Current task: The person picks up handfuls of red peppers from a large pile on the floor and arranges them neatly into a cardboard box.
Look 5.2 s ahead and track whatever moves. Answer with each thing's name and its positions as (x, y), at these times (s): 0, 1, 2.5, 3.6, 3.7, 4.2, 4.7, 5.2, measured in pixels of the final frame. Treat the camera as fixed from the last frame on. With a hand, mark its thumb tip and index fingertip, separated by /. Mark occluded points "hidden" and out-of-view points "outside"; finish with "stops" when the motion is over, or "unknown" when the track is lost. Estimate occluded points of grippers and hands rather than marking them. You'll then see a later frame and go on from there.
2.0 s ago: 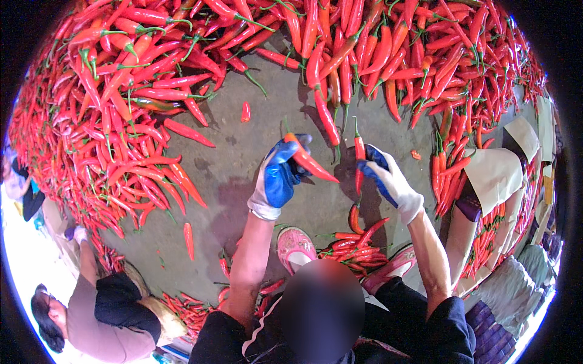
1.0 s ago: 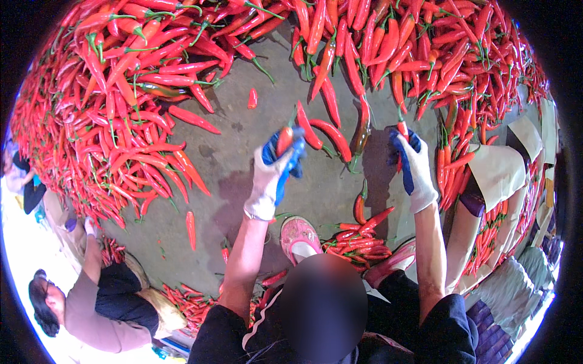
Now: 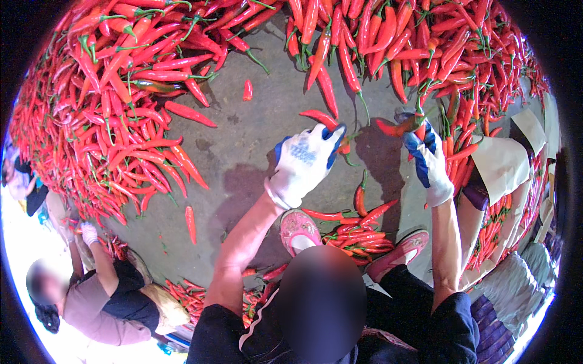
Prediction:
bunch of red peppers: (291, 124) (300, 102) (310, 139) (276, 170) (281, 157) (325, 104) (321, 149) (365, 39)
bunch of red and greenish peppers: (407, 128) (385, 121) (345, 157) (351, 120) (348, 121) (383, 118) (450, 158) (408, 36)
left hand: (332, 153)/(341, 130) (317, 102)/(311, 91) (316, 148)/(300, 130) (266, 176)/(279, 152) (275, 160)/(287, 135) (333, 111)/(325, 88) (336, 165)/(339, 138) (381, 54)/(364, 33)
right hand: (406, 136)/(402, 117) (373, 134)/(381, 118) (343, 172)/(354, 150) (354, 137)/(351, 101) (352, 139)/(351, 105) (383, 129)/(391, 107) (454, 171)/(457, 146) (396, 31)/(399, 29)

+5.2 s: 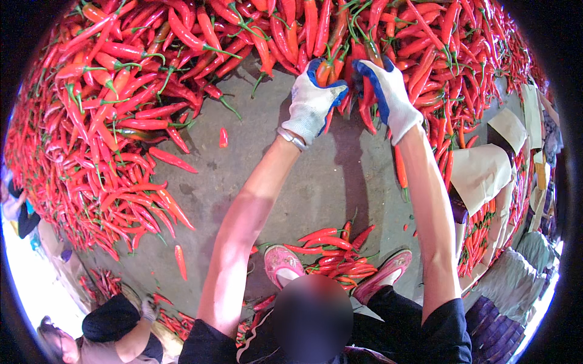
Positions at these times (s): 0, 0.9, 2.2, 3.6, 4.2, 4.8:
bunch of red peppers: (328, 75) (263, 189) (273, 193) (268, 217) (335, 185) (268, 211)
bunch of red and greenish peppers: (370, 66) (374, 171) (329, 176) (325, 174) (363, 179) (299, 206)
left hand: (344, 88)/(327, 68) (279, 188)/(266, 166) (267, 202)/(273, 191) (280, 228)/(274, 208) (335, 198)/(325, 177) (281, 228)/(272, 204)
right hand: (357, 63)/(362, 58) (365, 175)/(366, 166) (327, 195)/(329, 166) (329, 188)/(324, 156) (352, 185)/(352, 180) (289, 217)/(286, 195)

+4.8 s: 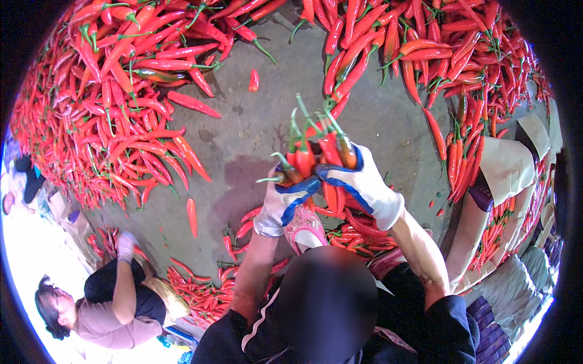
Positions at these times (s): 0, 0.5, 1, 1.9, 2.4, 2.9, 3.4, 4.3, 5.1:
bunch of red peppers: (299, 165) (253, 170) (305, 98) (326, 148) (317, 176) (307, 152) (310, 165) (336, 164) (361, 142)
bunch of red and greenish peppers: (337, 161) (312, 141) (384, 88) (401, 166) (350, 135) (399, 146) (426, 151) (398, 129) (399, 142)
left hand: (312, 184)/(304, 158) (241, 185)/(251, 143) (306, 101)/(313, 89) (310, 152)/(318, 124) (301, 171)/(316, 157) (315, 165)/(310, 129) (301, 176)/(310, 144) (349, 178)/(335, 160) (370, 160)/(365, 124)
right hand: (326, 171)/(323, 148) (327, 143)/(324, 129) (371, 78)/(374, 79) (408, 157)/(389, 140) (351, 153)/(359, 120) (393, 157)/(391, 128) (419, 147)/(417, 129) (391, 146)/(397, 119) (380, 159)/(383, 128)

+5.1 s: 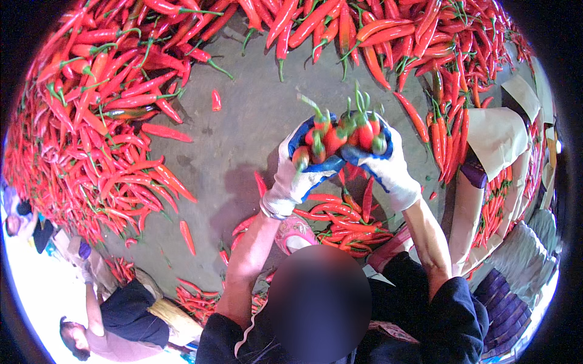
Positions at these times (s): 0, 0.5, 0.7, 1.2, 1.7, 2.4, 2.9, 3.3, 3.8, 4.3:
bunch of red peppers: (317, 146) (324, 134) (329, 126) (408, 170) (484, 225) (500, 230) stops
bunch of red and greenish peppers: (366, 135) (354, 127) (356, 125) (416, 172) (492, 224) (487, 217) (483, 213) (486, 212) (485, 213) (487, 217)
left hand: (339, 159)/(327, 123) (324, 133)/(325, 114) (338, 147)/(325, 119) (389, 204)/(390, 179) (473, 239)/(472, 235) (489, 224)/(491, 216) (480, 211)/(488, 206) (479, 215)/(481, 212) (472, 223)/(476, 218) (468, 223)/(471, 219)
right hand: (348, 157)/(348, 122) (343, 154)/(356, 112) (346, 154)/(356, 115) (411, 199)/(403, 167) (488, 237)/(489, 215) (484, 231)/(488, 226) (479, 225)/(484, 220) (484, 222)/(487, 219) (478, 225)/(483, 220) (483, 230)/(486, 227)

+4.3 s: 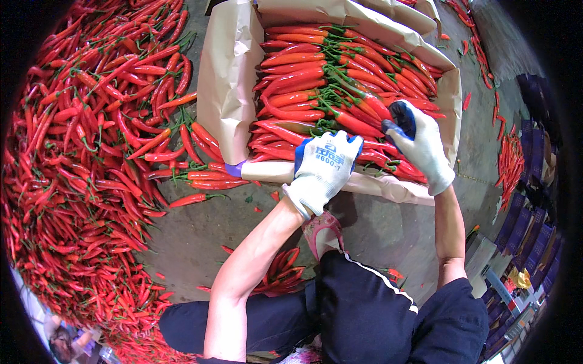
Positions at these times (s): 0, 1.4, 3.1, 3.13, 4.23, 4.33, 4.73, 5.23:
small curved red pepper: hidden hidden hidden hidden hidden hidden (154, 220) (261, 265)
left hand: (350, 154)/(353, 141) (266, 257)/(259, 247) (132, 185)/(129, 186) (132, 186)/(129, 187) (164, 263)/(156, 261) (168, 257)/(158, 255) (159, 247)/(145, 243) (159, 242)/(150, 235)
right hand: (387, 125)/(394, 110) (266, 250)/(256, 231) (142, 173)/(159, 168) (142, 173)/(158, 170) (143, 166)/(133, 162) (142, 164)/(132, 160) (156, 231)/(132, 228) (198, 245)/(188, 231)

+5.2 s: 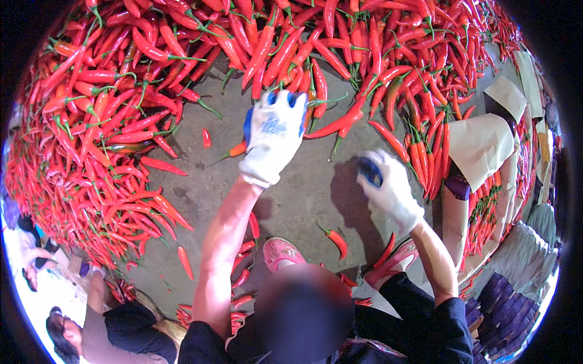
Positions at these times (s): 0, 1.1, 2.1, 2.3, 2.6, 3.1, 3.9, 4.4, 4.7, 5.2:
handful of red and orange peppers: hidden (325, 146) (215, 169) (221, 179) (209, 198) (248, 205) (231, 187) (249, 179) (240, 150) (263, 179)
handful of red peppers: hidden hidden (270, 141) (260, 140) (266, 144) (247, 153) (311, 123) (311, 122) (340, 166) (368, 142)
left hand: (285, 115)/(287, 94) (326, 162)/(316, 142) (229, 174)/(215, 168) (234, 183)/(224, 177) (227, 198)/(220, 188) (237, 219)/(242, 196) (235, 197)/(226, 177) (247, 174)/(250, 158) (253, 150)/(245, 131) (280, 186)/(278, 166)
right hand: (351, 180)/(353, 156) (376, 133)/(375, 116) (270, 154)/(280, 125) (264, 155)/(275, 122) (272, 163)/(280, 133) (243, 168)/(259, 144) (298, 137)/(321, 113) (299, 136)/(322, 114) (335, 168)/(332, 157) (366, 141)/(359, 127)

